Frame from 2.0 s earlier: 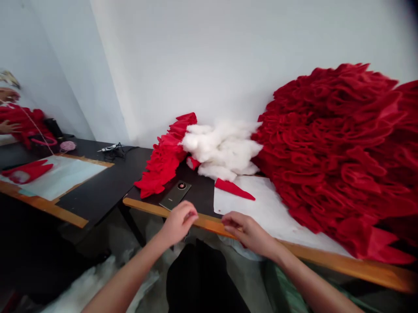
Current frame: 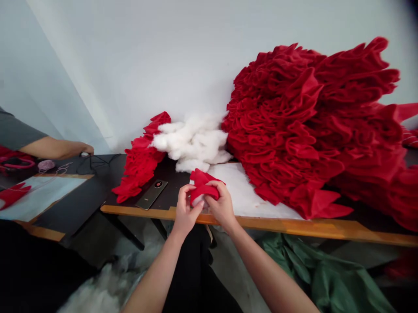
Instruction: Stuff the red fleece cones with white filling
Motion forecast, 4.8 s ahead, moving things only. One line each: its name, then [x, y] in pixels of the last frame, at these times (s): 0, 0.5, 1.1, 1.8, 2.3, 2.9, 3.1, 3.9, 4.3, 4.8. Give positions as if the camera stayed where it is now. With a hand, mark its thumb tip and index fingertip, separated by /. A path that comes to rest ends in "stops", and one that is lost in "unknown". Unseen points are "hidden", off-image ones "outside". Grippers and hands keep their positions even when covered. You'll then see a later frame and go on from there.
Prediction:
red fleece cone: [202, 186] [202, 179] [199, 177] [200, 177] [198, 181] [195, 183] [195, 182] [190, 179] [187, 181] [185, 184]
left hand: [200, 200]/[194, 187] [199, 186]/[199, 178] [196, 185]/[194, 181] [196, 188]/[199, 184] [194, 190]/[193, 184] [191, 187]/[192, 181] [192, 183]/[188, 178] [187, 174]/[188, 173] [185, 173]/[184, 170] [178, 173]/[188, 173]
right hand: [208, 196]/[206, 187] [210, 187]/[208, 179] [203, 189]/[203, 181] [206, 185]/[206, 183] [200, 188]/[199, 176] [195, 188]/[197, 176] [202, 185]/[200, 178] [197, 186]/[189, 184] [193, 192]/[191, 178] [195, 196]/[187, 185]

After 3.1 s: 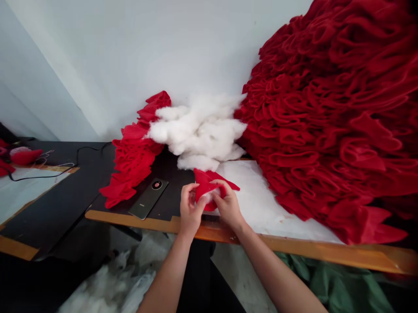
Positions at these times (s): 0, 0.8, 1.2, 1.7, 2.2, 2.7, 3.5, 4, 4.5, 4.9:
red fleece cone: [206, 190] [199, 187] [197, 191] [193, 195] [202, 202] [199, 195] [200, 193] [195, 190] [198, 190] [197, 193]
left hand: [202, 192]/[196, 184] [196, 181]/[194, 176] [194, 181]/[190, 173] [183, 178]/[196, 177] [189, 182]/[195, 179] [185, 178]/[194, 173] [191, 183]/[185, 175] [191, 180]/[188, 175] [201, 190]/[189, 174] [194, 187]/[186, 175]
right hand: [213, 193]/[211, 184] [209, 197]/[198, 195] [204, 206]/[201, 188] [207, 212]/[197, 201] [202, 212]/[196, 191] [203, 214]/[189, 194] [212, 200]/[213, 194] [209, 204]/[202, 194] [209, 208]/[201, 194] [207, 212]/[199, 196]

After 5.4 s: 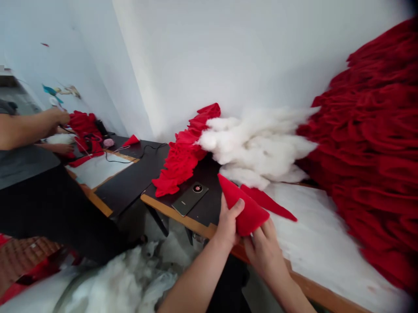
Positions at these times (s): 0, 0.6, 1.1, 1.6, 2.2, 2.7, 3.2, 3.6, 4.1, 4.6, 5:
red fleece cone: [244, 209] [217, 182] [219, 176] [218, 178] [226, 178] [228, 178] [233, 179] [232, 178] [234, 178] [235, 178] [238, 173]
tuft of white filling: hidden hidden hidden [263, 164] [276, 208] [240, 195] hidden hidden hidden hidden hidden
left hand: [245, 199]/[232, 184] [213, 170]/[218, 169] [207, 167]/[218, 167] [206, 168]/[220, 167] [216, 167]/[226, 167] [218, 170]/[231, 172] [224, 173]/[240, 176] [222, 172]/[239, 178] [226, 172]/[237, 177] [234, 177]/[231, 169] [250, 187]/[233, 169]
right hand: [245, 228]/[240, 209] [249, 221]/[241, 210] [254, 167]/[252, 154] [261, 159]/[262, 156] [276, 215]/[276, 214] [241, 185]/[245, 186] [246, 188]/[242, 183] [238, 193]/[232, 184] [239, 192]/[232, 183] [243, 194]/[242, 187] [242, 190]/[247, 186]

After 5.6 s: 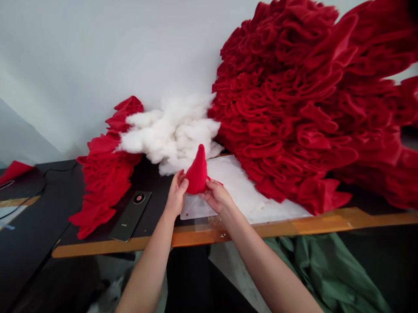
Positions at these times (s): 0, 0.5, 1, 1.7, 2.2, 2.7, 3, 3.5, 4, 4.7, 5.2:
red fleece cone: [197, 172] [194, 176] [190, 184] [184, 182] [142, 172] [142, 168] [143, 172] stops
red fleece cone: [218, 183] [218, 183] [218, 183] [218, 183] [218, 183] [191, 180] [195, 181] [197, 185] [204, 187] [211, 191] [209, 194]
tuft of white filling: hidden hidden hidden hidden hidden hidden hidden hidden hidden [193, 150] [203, 172]
left hand: [191, 181]/[185, 172] [188, 183]/[186, 184] [202, 195]/[186, 175] [199, 191]/[185, 180] [153, 173]/[136, 174] [157, 177]/[131, 175] [176, 181]/[176, 184] [194, 173]/[192, 171] [198, 185]/[200, 183] [203, 192]/[209, 188] [200, 174]/[199, 171]
right hand: [203, 179]/[203, 178] [207, 181]/[210, 182] [201, 185]/[206, 187] [196, 184]/[198, 179] [187, 193]/[189, 188] [203, 185]/[197, 181] [208, 185]/[203, 185] [203, 189]/[200, 181] [212, 180]/[211, 178] [187, 150]/[187, 150] [208, 175]/[205, 173]

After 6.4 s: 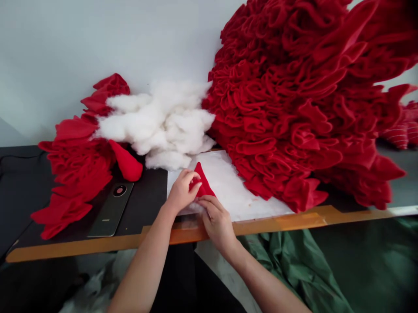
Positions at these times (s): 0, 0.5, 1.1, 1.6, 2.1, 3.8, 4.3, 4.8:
red fleece cone: [202, 183] [203, 187] [200, 181] [191, 181] [202, 176] [188, 188] [188, 194] [188, 201]
left hand: [197, 185]/[200, 181] [197, 186]/[204, 184] [202, 180]/[206, 179] [208, 187]/[213, 188] [205, 184]/[202, 186] [179, 169]/[186, 168] unknown
right hand: [207, 210]/[195, 204] [211, 213]/[202, 207] [199, 188]/[196, 186] [204, 180]/[199, 183] [214, 169]/[202, 174] unknown

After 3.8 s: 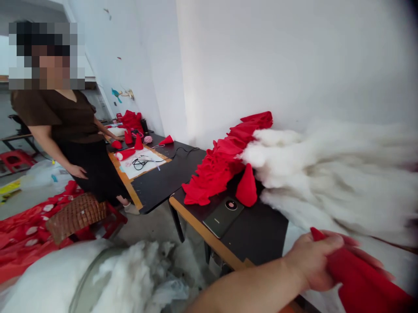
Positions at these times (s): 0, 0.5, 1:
red fleece cone: [362, 276] [359, 286] [355, 296]

